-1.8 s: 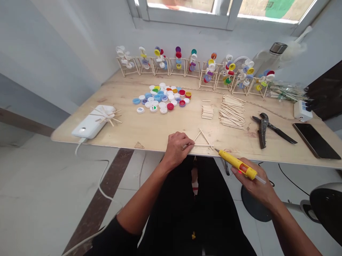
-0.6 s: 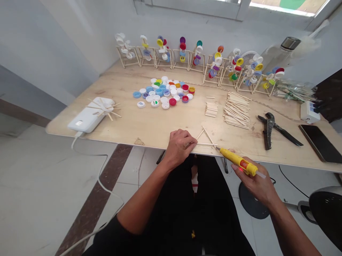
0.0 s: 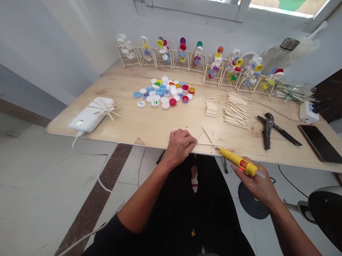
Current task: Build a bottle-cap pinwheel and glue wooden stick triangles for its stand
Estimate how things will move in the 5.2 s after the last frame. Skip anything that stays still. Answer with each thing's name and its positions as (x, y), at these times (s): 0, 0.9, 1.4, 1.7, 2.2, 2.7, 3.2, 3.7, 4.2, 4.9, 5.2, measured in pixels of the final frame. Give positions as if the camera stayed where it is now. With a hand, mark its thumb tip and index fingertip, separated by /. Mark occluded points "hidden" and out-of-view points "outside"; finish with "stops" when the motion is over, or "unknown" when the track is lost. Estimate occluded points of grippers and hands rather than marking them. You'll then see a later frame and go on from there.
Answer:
yellow hot glue gun: (239, 162) (256, 161) (259, 164) (259, 164) (256, 165) (253, 165) (240, 165) (234, 166) (227, 167) (210, 158) (208, 157)
left hand: (194, 143)/(196, 145) (194, 143)/(196, 145) (194, 144)/(197, 147) (194, 145)/(197, 147) (195, 145)/(197, 147) (193, 146)/(196, 145) (187, 148)/(191, 146) (188, 145)/(189, 148) (188, 144)/(189, 147) (188, 141)/(190, 144) (187, 141)/(190, 143)
right hand: (234, 167)/(240, 173) (244, 167)/(242, 164) (245, 168)/(246, 165) (245, 168)/(245, 166) (243, 169)/(243, 166) (241, 170)/(241, 166) (230, 172)/(229, 167) (225, 174)/(223, 168) (219, 174)/(218, 169) (206, 164)/(210, 167) (204, 162)/(208, 166)

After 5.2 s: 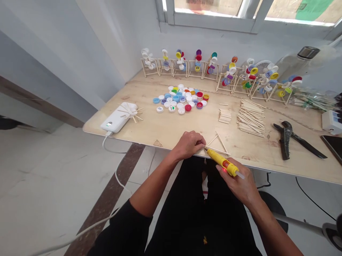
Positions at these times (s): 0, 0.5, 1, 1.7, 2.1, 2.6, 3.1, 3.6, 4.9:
yellow hot glue gun: (223, 162) (223, 161) (223, 161) (223, 161) (226, 163) (288, 148) (292, 148) (295, 148) (299, 152)
right hand: (219, 167)/(223, 171) (219, 166)/(222, 168) (219, 166)/(222, 167) (219, 166)/(221, 165) (222, 167)/(224, 171) (248, 163)/(247, 158) unknown

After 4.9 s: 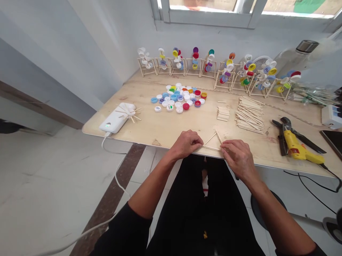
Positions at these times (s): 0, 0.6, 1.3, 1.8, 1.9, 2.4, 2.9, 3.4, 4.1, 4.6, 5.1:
left hand: (200, 145)/(202, 148) (201, 144)/(205, 143) (209, 140)/(207, 142) (209, 141)/(207, 142) (209, 141)/(207, 142) (203, 143)/(202, 145) (203, 145)/(202, 147) (203, 145)/(203, 147) (202, 144)/(203, 146) (201, 152)/(207, 147) (200, 153)/(207, 148)
right hand: (223, 150)/(221, 148) (232, 153)/(227, 150) (224, 144)/(226, 148) (223, 145)/(226, 148) (223, 145)/(226, 148) (224, 145)/(226, 148) (224, 145)/(225, 147) (224, 146)/(226, 148) (230, 145)/(229, 146) (235, 161)/(229, 151) (234, 162)/(227, 152)

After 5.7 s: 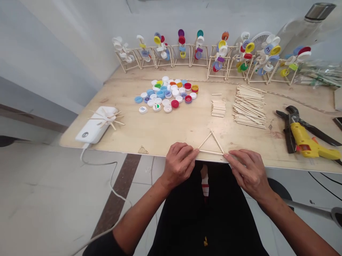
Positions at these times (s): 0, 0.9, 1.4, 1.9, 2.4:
wooden stick triangle: (211, 145) (213, 147) (213, 148) (192, 138) (150, 130)
left hand: (192, 159)/(200, 152) (205, 144)/(203, 145) (206, 142)/(206, 144) (189, 137)/(187, 127) (146, 128)/(142, 121)
right hand: (233, 165)/(223, 155) (239, 159)/(233, 149) stops

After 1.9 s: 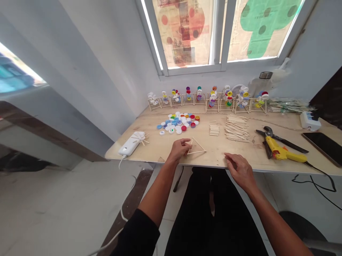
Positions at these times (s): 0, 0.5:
wooden stick triangle: (194, 148) (167, 144)
left hand: (192, 147)/(191, 141) (164, 142)/(162, 139)

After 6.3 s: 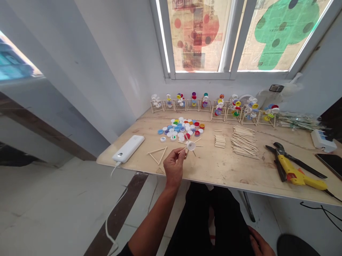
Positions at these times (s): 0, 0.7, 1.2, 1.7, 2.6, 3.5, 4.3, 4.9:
white bottle-cap hub with stick spokes: (191, 146) (193, 149) (204, 157) (208, 158) (211, 156) (216, 155) (214, 161) (212, 165)
single wooden axle stick: (184, 150) (185, 154) (195, 163) (198, 163) (186, 154) (200, 158) (182, 152) (180, 150)
left hand: (185, 151)/(185, 149) (186, 156)/(187, 154) (197, 163)/(198, 163) (200, 165)/(201, 161) (183, 154)/(186, 154) (197, 161)/(200, 157) (178, 151)/(181, 153) (204, 168)/(206, 159)

